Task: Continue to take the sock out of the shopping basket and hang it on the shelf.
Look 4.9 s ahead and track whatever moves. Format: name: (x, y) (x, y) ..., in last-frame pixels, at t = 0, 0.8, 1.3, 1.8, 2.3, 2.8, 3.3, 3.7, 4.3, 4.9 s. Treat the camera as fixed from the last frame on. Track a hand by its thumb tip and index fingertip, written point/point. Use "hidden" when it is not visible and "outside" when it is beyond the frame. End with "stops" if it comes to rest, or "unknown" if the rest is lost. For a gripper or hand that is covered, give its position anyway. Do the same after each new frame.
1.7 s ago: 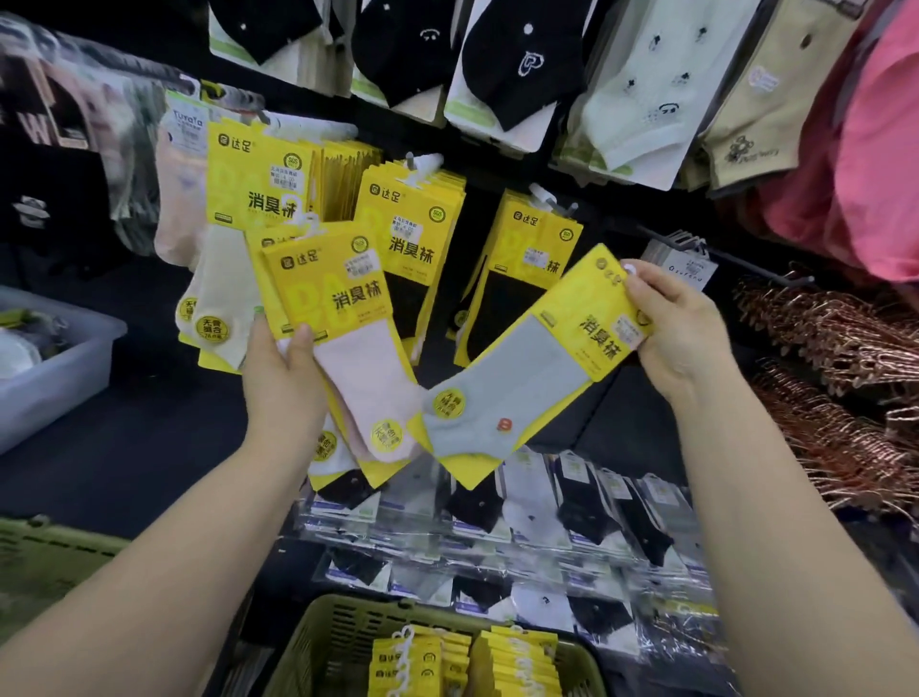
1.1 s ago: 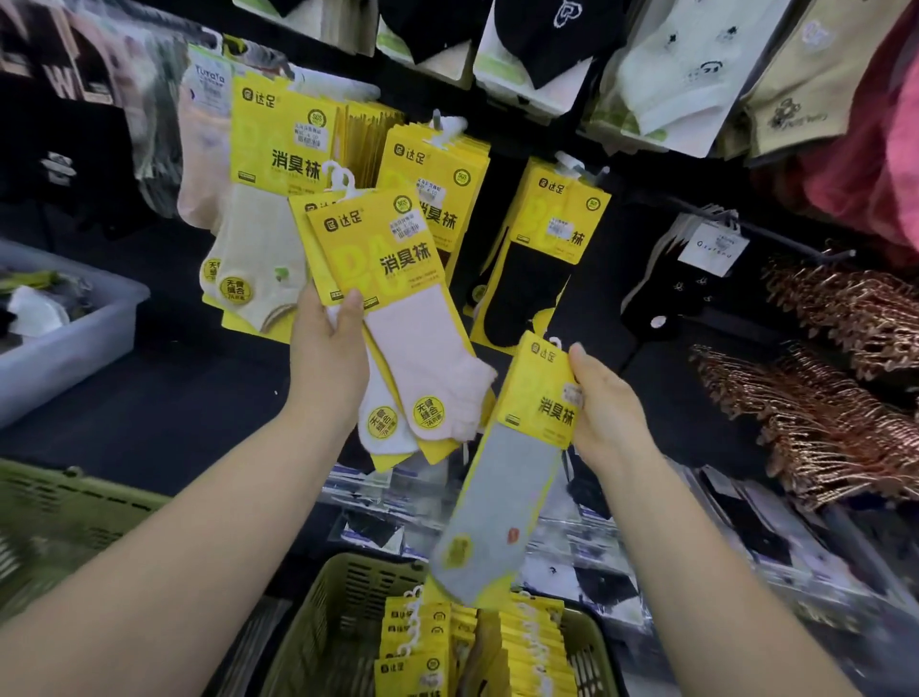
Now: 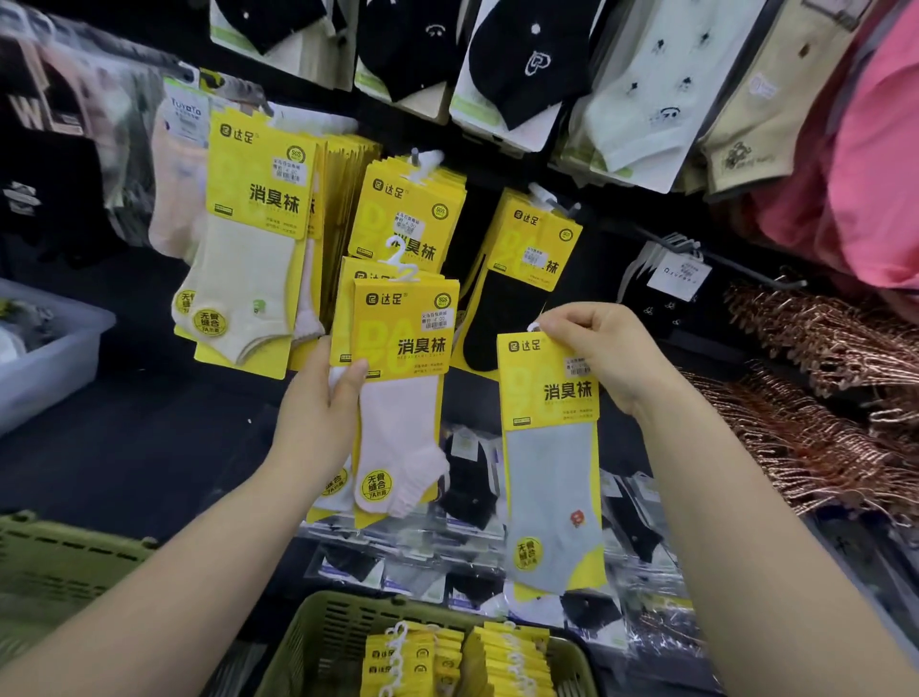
gray sock pack with red logo: (553, 463) (525, 310) (553, 262) (553, 262) hidden hidden hidden hidden hidden hidden
pink sock pack: (399, 397) (427, 418) (458, 422) (534, 337) (520, 297) (515, 241) hidden hidden hidden hidden
white sock pack with butterfly: (339, 453) (358, 470) (412, 350) (387, 401) (423, 403) (515, 368) (508, 308) stops
left hand: (359, 357)/(369, 320) (392, 366)/(405, 351) (440, 365)/(441, 345) (376, 358)/(391, 339) (408, 358)/(428, 345) (443, 381)/(451, 363) (442, 412)/(463, 408) (455, 451)/(475, 450) outside outside
right hand: (537, 316)/(527, 329) (588, 222)/(593, 215) (485, 303)/(502, 285) (580, 216)/(585, 219) (580, 222)/(588, 218) (569, 258)/(562, 255) (551, 212)/(553, 237) (511, 398)/(524, 403) outside outside/(441, 660)

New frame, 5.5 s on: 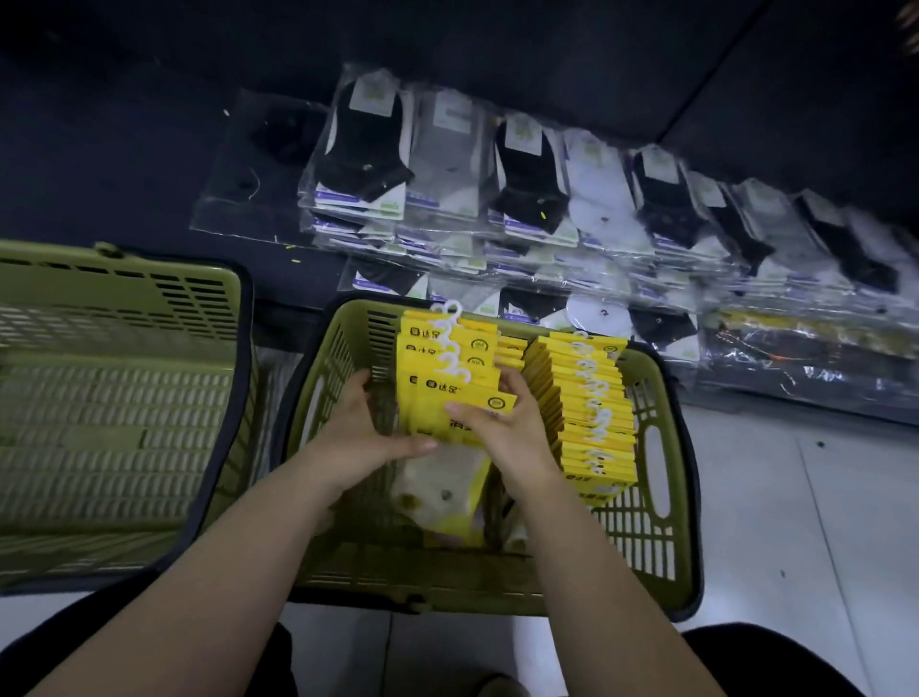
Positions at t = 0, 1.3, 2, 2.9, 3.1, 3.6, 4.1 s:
lavender sock pack: hidden (457, 469) (574, 436) (801, 8) outside outside hidden
cream sock pack with green logo: (448, 460) (370, 421) hidden hidden hidden hidden hidden
left hand: (437, 446)/(377, 370) (376, 381)/(351, 348) (469, 230)/(463, 228) (460, 75)/(405, 34) (391, 35)/outside outside outside
right hand: (443, 403)/(481, 361) (448, 400)/(477, 384) (571, 257)/(584, 219) outside unknown

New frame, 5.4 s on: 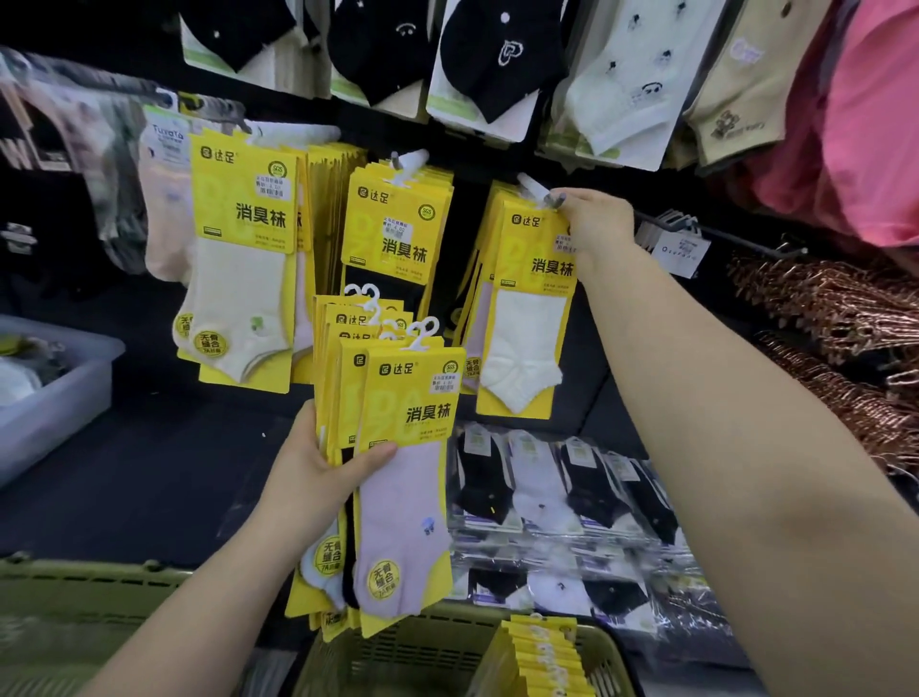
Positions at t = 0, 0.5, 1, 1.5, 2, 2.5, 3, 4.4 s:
plain white sock pack: (528, 309) (502, 279) (502, 279) hidden hidden hidden hidden hidden
lavender sock pack: (406, 486) (430, 467) (522, 361) (509, 305) (529, 267) (529, 267) (529, 267) hidden
black sock pack: hidden hidden (401, 440) (405, 441) (453, 456) (467, 449) (526, 305) (470, 331)
pale blue sock pack: hidden hidden hidden hidden hidden (395, 442) (375, 443) (524, 321)
left hand: (393, 443)/(359, 400) (427, 421)/(381, 373) (395, 404)/(364, 367) (403, 396)/(369, 356) (424, 408)/(396, 372) (417, 413)/(390, 378) (372, 399)/(338, 371) (355, 399)/(341, 378)
right hand: (548, 202)/(543, 194) (408, 349)/(443, 318) (572, 241)/(565, 240) (561, 234)/(567, 223) (462, 333)/(465, 300) (487, 313)/(490, 315) (564, 191)/(559, 192) (547, 213)/(542, 212)

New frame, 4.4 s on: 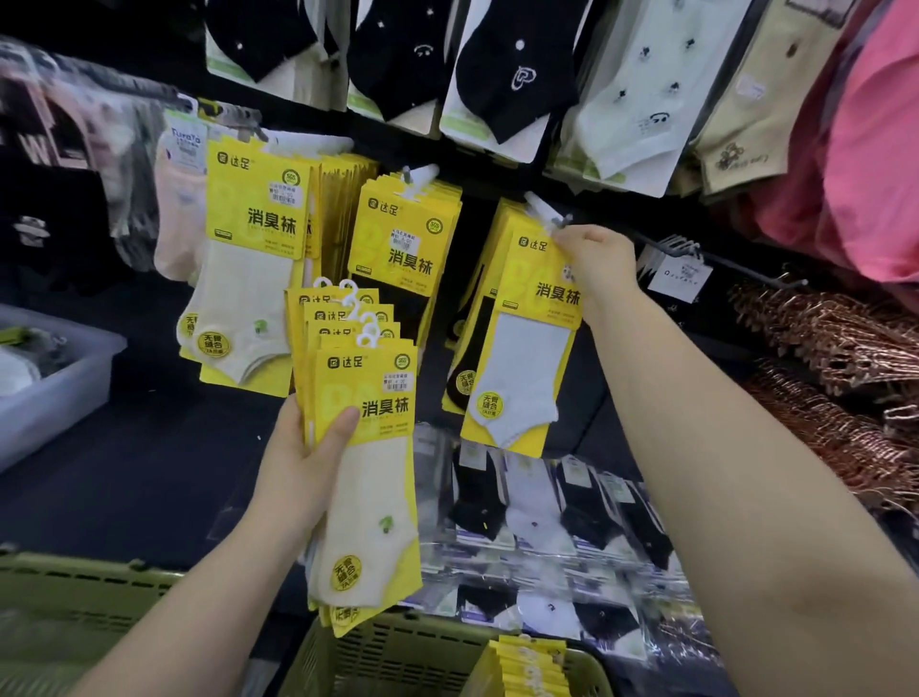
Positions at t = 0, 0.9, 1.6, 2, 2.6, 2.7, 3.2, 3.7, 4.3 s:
pale blue sock pack: (526, 338) (532, 283) hidden hidden hidden hidden hidden hidden hidden
cream sock pack with green logo: (366, 481) (428, 494) (511, 331) (487, 298) (487, 298) (487, 298) hidden hidden hidden
cream sock pack with green logo: hidden hidden (372, 481) (411, 472) (523, 379) (532, 346) (515, 336) (531, 251) hidden
gray sock pack with red logo: hidden hidden hidden hidden (395, 466) (390, 470) (407, 461) (512, 395) (515, 338)
left hand: (353, 407)/(341, 385) (409, 407)/(391, 371) (366, 406)/(351, 375) (402, 390)/(388, 361) (377, 396)/(372, 368) (374, 400)/(369, 373) (393, 388)/(388, 361) (388, 378)/(401, 353) (385, 376)/(395, 357)
right hand: (552, 232)/(547, 231) (455, 343)/(455, 328) (558, 224)/(548, 216) (474, 284)/(491, 290) (576, 255)/(573, 249) (580, 229)/(574, 228) (531, 254)/(548, 251) (564, 276)/(557, 272) (557, 250)/(593, 247)

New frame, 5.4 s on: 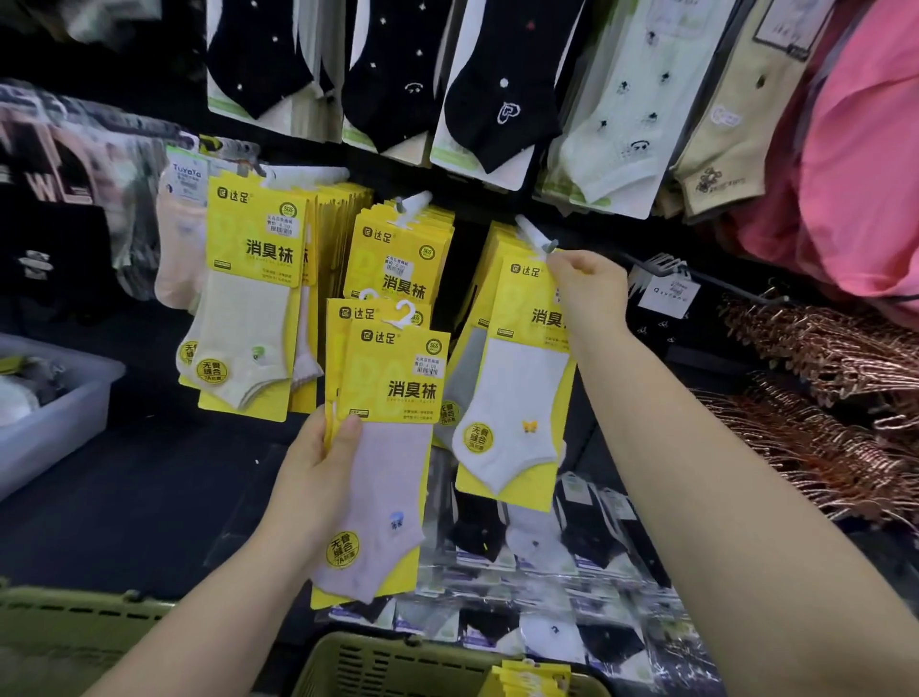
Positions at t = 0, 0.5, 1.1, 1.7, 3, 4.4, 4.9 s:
lavender sock pack: (382, 460) (412, 462) (408, 372) (361, 319) hidden hidden hidden
pink sock pack: (342, 331) (372, 334) (289, 435) (277, 414) (386, 334) hidden hidden
left hand: (351, 412)/(374, 402) (384, 409)/(402, 401) (250, 412)/(274, 416) (224, 388)/(252, 387) (338, 411)/(336, 364) outside outside
right hand: (552, 256)/(542, 257) (480, 317)/(504, 309) (436, 235)/(427, 245) (376, 232)/(383, 235) (410, 213)/(406, 214) outside outside

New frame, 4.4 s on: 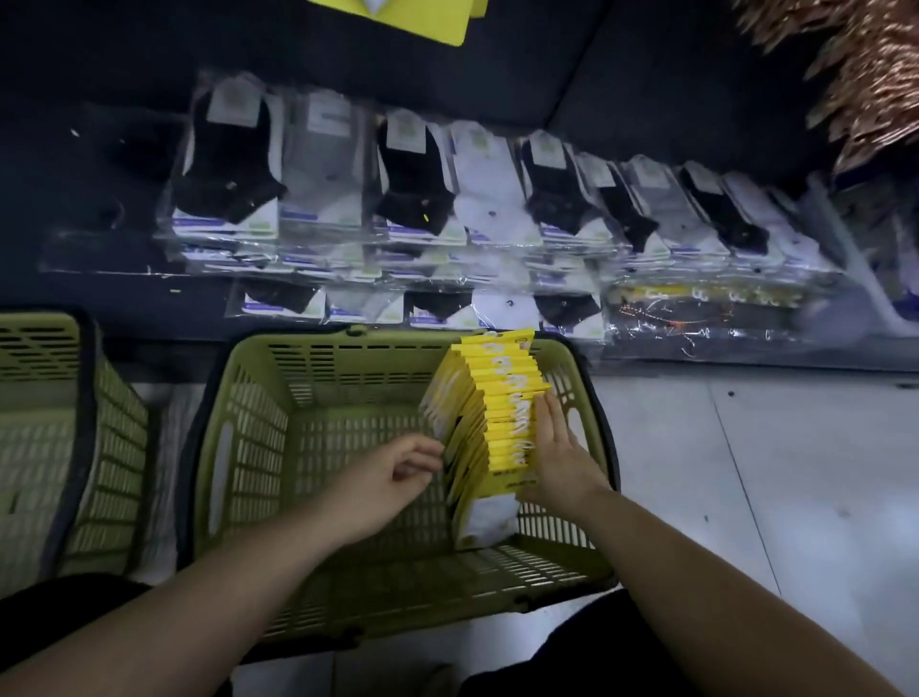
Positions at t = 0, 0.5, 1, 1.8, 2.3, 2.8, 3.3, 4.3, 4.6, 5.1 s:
white sock pack with butterfly: (488, 510) (488, 510) (448, 503) (474, 277) outside outside outside hidden hidden hidden
cream sock pack with green logo: hidden hidden hidden hidden hidden hidden hidden (578, 21) (593, 10) outside
bunch of yellow sock packs: (503, 438) (493, 457) (461, 437) (406, 126) outside outside outside outside outside outside
left hand: (428, 470)/(445, 450) (425, 479)/(442, 451) (436, 512)/(419, 398) (485, 224)/(438, 113) outside outside outside outside outside outside
right hand: (512, 492)/(542, 391) (501, 488)/(523, 414) (467, 489)/(480, 404) (596, 7)/outside outside outside outside outside outside outside

